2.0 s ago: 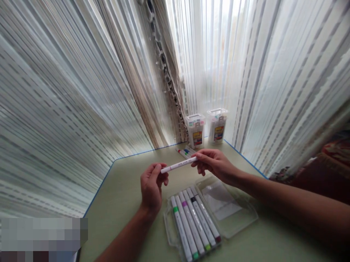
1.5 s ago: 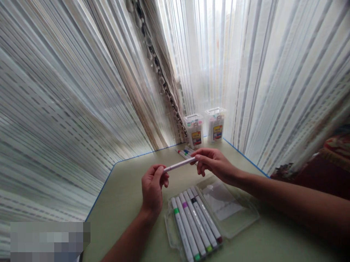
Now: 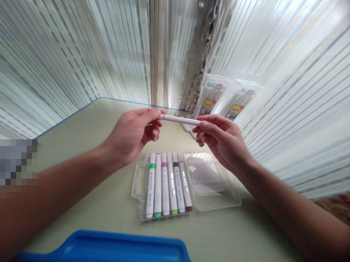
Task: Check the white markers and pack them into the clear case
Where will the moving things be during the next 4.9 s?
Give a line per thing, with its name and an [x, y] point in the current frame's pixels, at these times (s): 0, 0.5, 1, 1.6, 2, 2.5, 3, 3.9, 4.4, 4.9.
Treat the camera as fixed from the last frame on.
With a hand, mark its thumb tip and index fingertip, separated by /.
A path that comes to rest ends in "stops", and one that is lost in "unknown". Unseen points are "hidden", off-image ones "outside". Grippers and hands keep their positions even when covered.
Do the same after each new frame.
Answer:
white marker with pink end: [180, 119] [170, 127] [170, 131] [174, 138] [169, 133] [168, 128] [167, 129] [177, 166] [167, 146] [147, 119]
left hand: [160, 114]/[165, 118] [150, 120]/[157, 124] [149, 127]/[156, 128] [162, 137]/[161, 139] [159, 132]/[163, 133] [152, 126]/[156, 125] [156, 129]/[158, 124] [173, 177]/[175, 168] [161, 138]/[160, 136] [135, 109]/[135, 109]
right hand: [198, 123]/[197, 122] [193, 126]/[188, 125] [191, 130]/[186, 130] [185, 141]/[184, 138] [190, 129]/[182, 130] [187, 137]/[184, 128] [186, 139]/[183, 133] [180, 161]/[175, 161] [177, 166]/[177, 165] [181, 165]/[174, 134]

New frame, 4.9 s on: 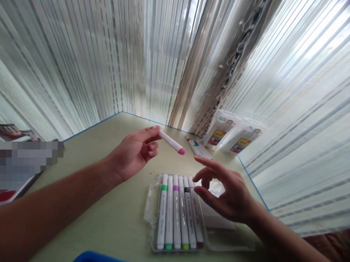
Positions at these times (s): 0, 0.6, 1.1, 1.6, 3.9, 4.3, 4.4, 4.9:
white marker with pink end: [170, 141] [166, 144] [169, 154] [192, 156] [205, 207] [204, 212] [203, 213] [201, 212]
left hand: [161, 131]/[162, 131] [163, 138]/[164, 138] [168, 140]/[168, 141] [192, 142]/[182, 139] unknown
right hand: [196, 191]/[195, 160] [200, 186]/[195, 165] [204, 184]/[195, 167] [202, 173]/[197, 169] [214, 238]/[204, 218] [216, 252]/[205, 227] [214, 256]/[205, 228] [208, 249]/[203, 231]

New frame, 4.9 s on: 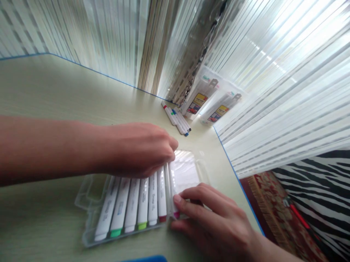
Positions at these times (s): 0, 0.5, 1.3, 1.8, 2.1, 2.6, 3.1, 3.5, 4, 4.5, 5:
white marker with red band: [168, 114] [168, 114] [168, 114] [168, 114] [164, 116] [199, 100] [183, 129] [180, 126] [174, 118] [174, 116] [176, 115]
left hand: [165, 159]/[161, 167] [164, 130]/[172, 139] [145, 108]/[146, 116] [149, 114]/[148, 118] [151, 116]/[150, 119] [149, 90]/[153, 103] [159, 134]/[157, 136] [155, 129]/[154, 133] [149, 119]/[153, 123] [146, 118]/[152, 119] [148, 114]/[156, 112]
right hand: [179, 222]/[173, 206] [186, 185]/[182, 172] [184, 124]/[182, 128] [168, 119]/[172, 120] [165, 124]/[169, 127] [224, 103]/[210, 131] [214, 119]/[206, 151] [209, 123]/[198, 145] [201, 131]/[198, 117] [201, 133]/[199, 121] [205, 125]/[200, 119]

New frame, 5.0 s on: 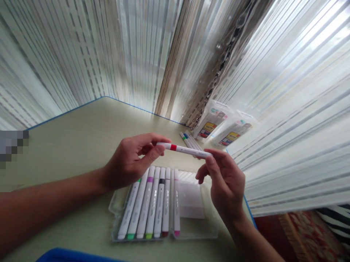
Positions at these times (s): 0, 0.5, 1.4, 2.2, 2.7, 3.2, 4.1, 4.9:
white marker with red band: [184, 150] [182, 149] [178, 159] [178, 154] [180, 154] [180, 157] [179, 158] [175, 164]
left hand: [164, 149]/[170, 145] [160, 142]/[167, 139] [171, 160]/[166, 157] [165, 142]/[167, 149] [168, 153]/[173, 147] [169, 157]/[169, 155] [171, 160]/[172, 157] [170, 164]/[169, 163]
right hand: [208, 157]/[205, 151] [202, 160]/[202, 151] [193, 167]/[196, 162] [198, 163]/[195, 156] [203, 159]/[197, 158] [195, 165]/[195, 160] [194, 165]/[193, 157] [188, 171]/[189, 164]

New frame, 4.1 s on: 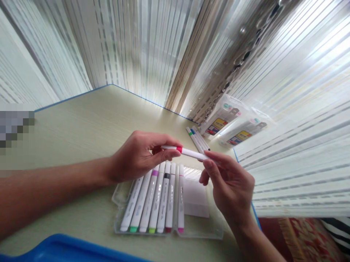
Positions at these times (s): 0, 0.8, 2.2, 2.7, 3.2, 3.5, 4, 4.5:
white marker with red band: [190, 153] [185, 159] [180, 175] [158, 225] [158, 225] [158, 225] [160, 218] [208, 152]
left hand: [179, 155]/[180, 151] [177, 159]/[176, 158] [174, 168]/[173, 175] [175, 171]/[171, 177] [174, 170]/[172, 176] [175, 166]/[173, 171] [174, 161]/[170, 166] [171, 147]/[168, 150]
right hand: [203, 162]/[203, 154] [197, 167]/[197, 160] [188, 174]/[185, 175] [184, 178]/[182, 184] [186, 174]/[185, 181] [178, 204]/[178, 192] [169, 221]/[174, 215] [207, 155]/[206, 164]

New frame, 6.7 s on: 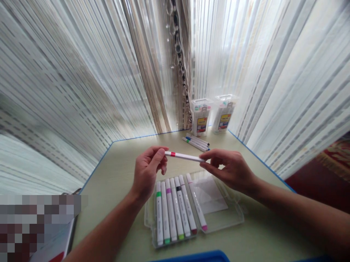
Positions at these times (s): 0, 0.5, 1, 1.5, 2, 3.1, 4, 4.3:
white marker with red band: [183, 156] [186, 157] [188, 155] [187, 154] [190, 164] [181, 154] [161, 158] [164, 159]
left hand: [166, 151]/[168, 151] [168, 154]/[170, 153] [169, 156]/[172, 154] [169, 154]/[170, 150] [185, 174]/[186, 164] [162, 149]/[163, 151] [160, 154]/[159, 153] [162, 152]/[161, 154]
right hand: [201, 164]/[200, 160] [204, 161]/[198, 160] [205, 159]/[201, 155] [206, 160]/[202, 155] [199, 165]/[197, 163] [203, 165]/[199, 150] [207, 161]/[202, 153] [208, 161]/[201, 154]

